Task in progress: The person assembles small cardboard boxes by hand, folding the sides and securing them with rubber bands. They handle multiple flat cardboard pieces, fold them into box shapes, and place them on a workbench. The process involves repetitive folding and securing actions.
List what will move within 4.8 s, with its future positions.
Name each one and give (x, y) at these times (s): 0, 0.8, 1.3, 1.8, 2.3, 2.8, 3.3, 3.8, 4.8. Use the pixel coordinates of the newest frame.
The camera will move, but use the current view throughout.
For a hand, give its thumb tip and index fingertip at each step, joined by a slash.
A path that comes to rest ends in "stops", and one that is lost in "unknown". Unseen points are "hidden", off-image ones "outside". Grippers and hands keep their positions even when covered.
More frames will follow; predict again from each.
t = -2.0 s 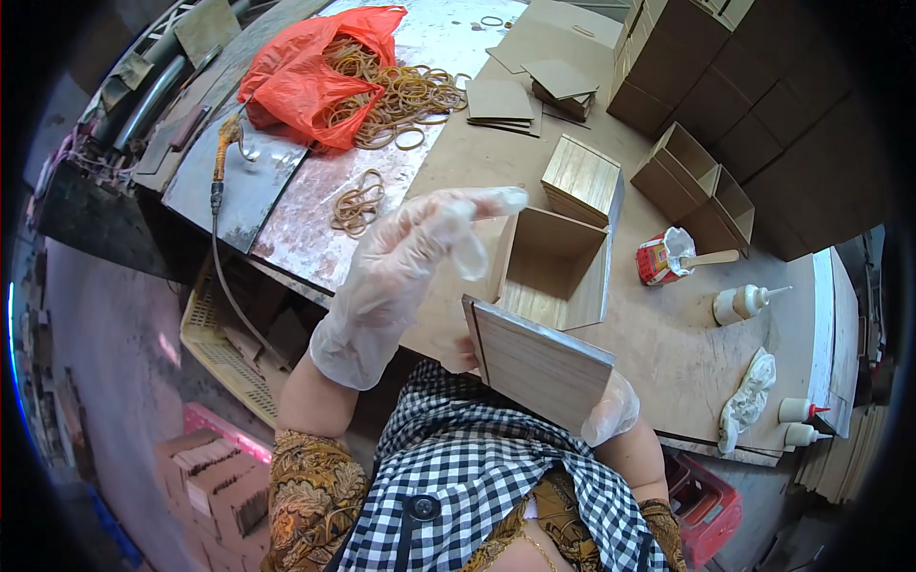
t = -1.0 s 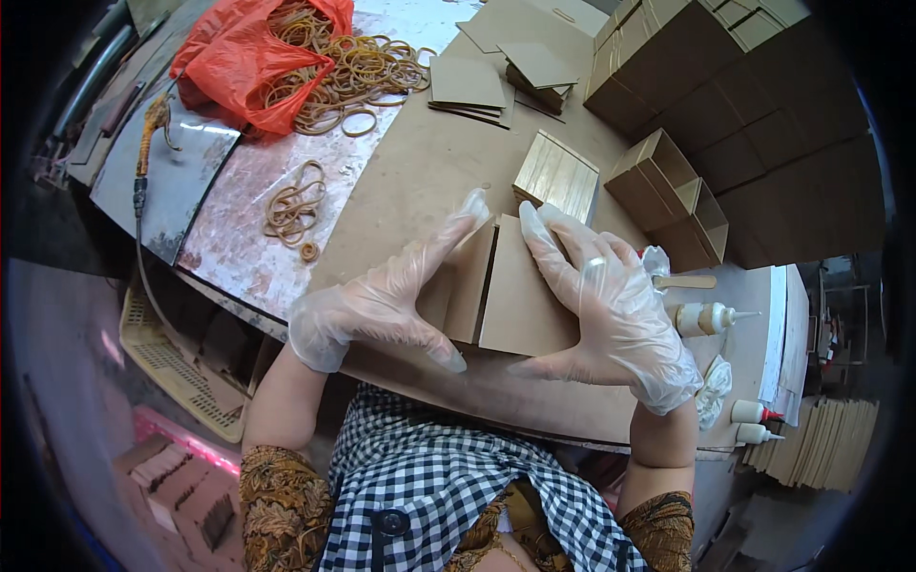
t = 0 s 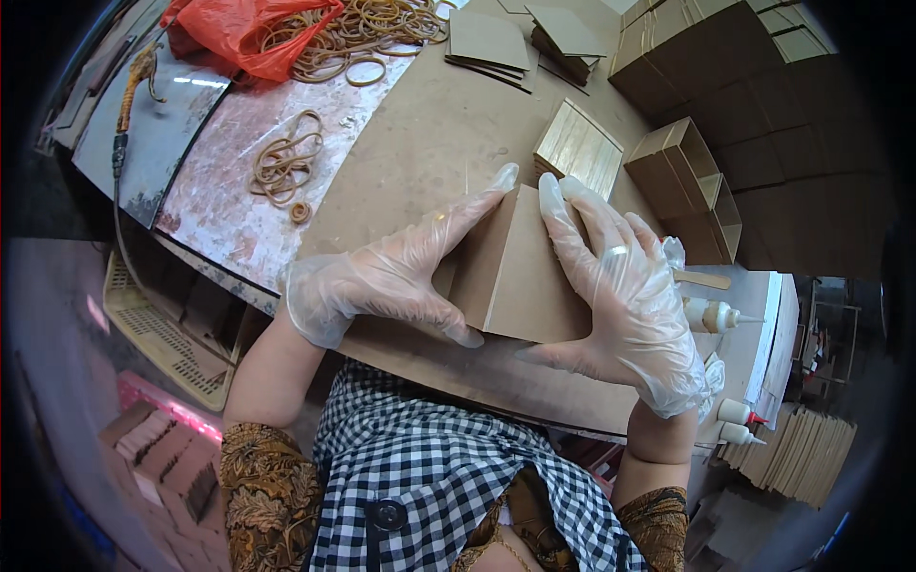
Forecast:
partly assembled cardboard box: (484, 269) (488, 271) (513, 277) (513, 277) (521, 298) (516, 297) (518, 295) (526, 296) (526, 296)
left hand: (470, 349)/(497, 189) (464, 348)/(502, 185) (440, 355)/(467, 182) (505, 403)/(585, 211) (509, 354)/(581, 231) (498, 345)/(567, 234) (494, 342)/(566, 232) (506, 374)/(594, 230) (507, 352)/(602, 216)
right hand: (542, 355)/(554, 190) (539, 362)/(548, 194) (549, 390)/(611, 193) (544, 384)/(612, 253) (524, 357)/(574, 259) (521, 355)/(571, 257) (519, 355)/(569, 256) (520, 356)/(588, 255) (519, 349)/(592, 256)

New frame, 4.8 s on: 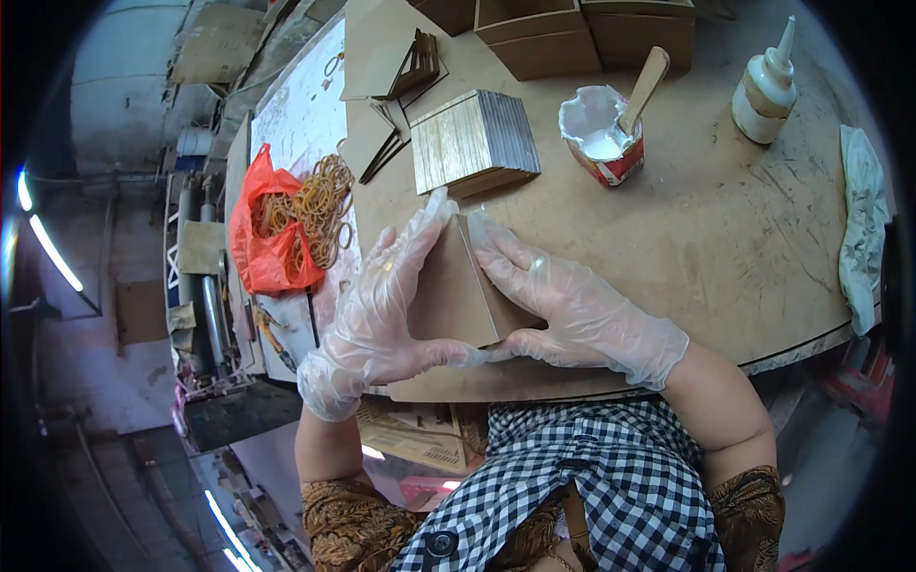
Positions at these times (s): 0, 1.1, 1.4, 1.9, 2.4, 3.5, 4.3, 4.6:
square cardboard panel: (448, 289) (431, 298) (434, 293) (437, 289) (437, 291) (464, 278) stops
partly assembled cardboard box: (498, 296) (453, 326) (455, 322) (455, 322) (454, 322) (471, 307) (470, 310) (465, 313)
left hand: (466, 363)/(436, 213) (337, 303)/(382, 221) (309, 312)/(376, 223) (385, 309)/(367, 256) (385, 313)/(364, 252) (401, 264)/(415, 233) (389, 243)/(420, 222) (384, 241)/(423, 213)
right hand: (507, 347)/(478, 236) (432, 235)/(447, 176) (433, 229)/(447, 174) (469, 183)/(459, 151) (454, 252)/(445, 188) unknown

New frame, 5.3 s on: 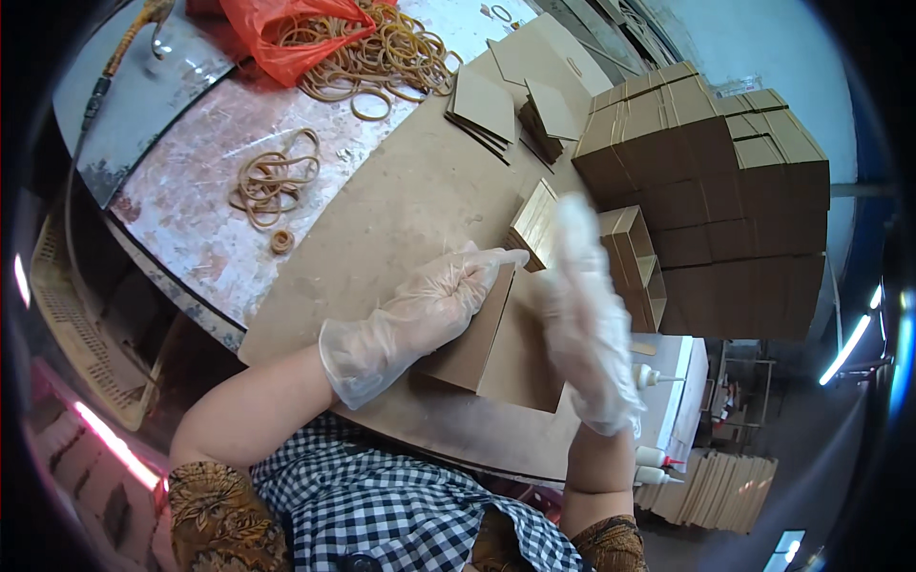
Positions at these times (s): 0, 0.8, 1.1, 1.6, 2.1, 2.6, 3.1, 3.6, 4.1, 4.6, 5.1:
partly assembled cardboard box: (472, 343) (471, 345) (470, 345) (468, 351) (496, 339) (494, 357) (478, 363) stops
tan rubber band: (371, 104) (371, 104) (371, 104) (371, 104) (371, 104) (371, 104) (371, 104) (357, 94) (596, 338) (579, 250) (498, 254)
left hand: (497, 269)/(516, 259) (497, 273)/(514, 270) (502, 276)/(515, 274) (497, 276)/(513, 271) (478, 256)/(499, 223) (492, 287)/(512, 241) (468, 201)/(482, 169) (355, 108)/(342, 99) (612, 335)/(585, 341) (535, 160)/(605, 66) (444, 216)/(475, 139)
right hand: (546, 273)/(568, 212) (474, 426)/(539, 256) (475, 417)/(537, 260) (473, 418)/(530, 258) (654, 355)/(635, 289) (552, 327)/(556, 285) (604, 344)/(593, 293) (578, 364)/(580, 333) (586, 353)/(589, 302) (613, 301)/(629, 284) (559, 287)/(570, 271)

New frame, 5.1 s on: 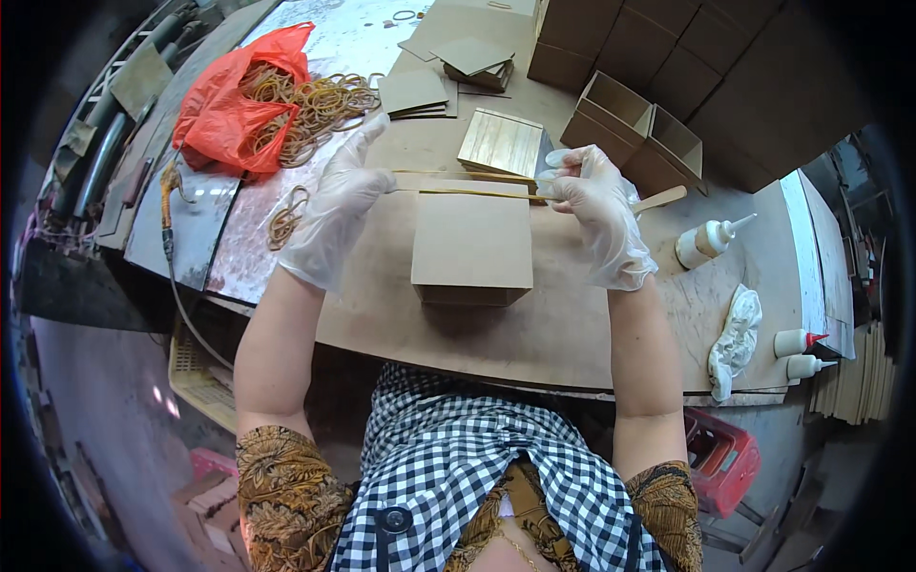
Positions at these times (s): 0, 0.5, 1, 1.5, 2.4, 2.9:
partly assembled cardboard box: (472, 286) (474, 263) (473, 260) (468, 264) (472, 259) (471, 256)
tan rubber band: (467, 186) (474, 203) stops
left hand: (390, 182)/(392, 121) (416, 216)/(415, 172) (396, 215)/(414, 189) (417, 208)/(422, 186) (416, 204)/(423, 200) (436, 191)/(449, 191)
right hand: (546, 185)/(559, 166) (530, 212)/(533, 203) (539, 203)/(545, 194) (536, 214)/(533, 206) (542, 205)/(539, 199) (518, 206)/(517, 202)

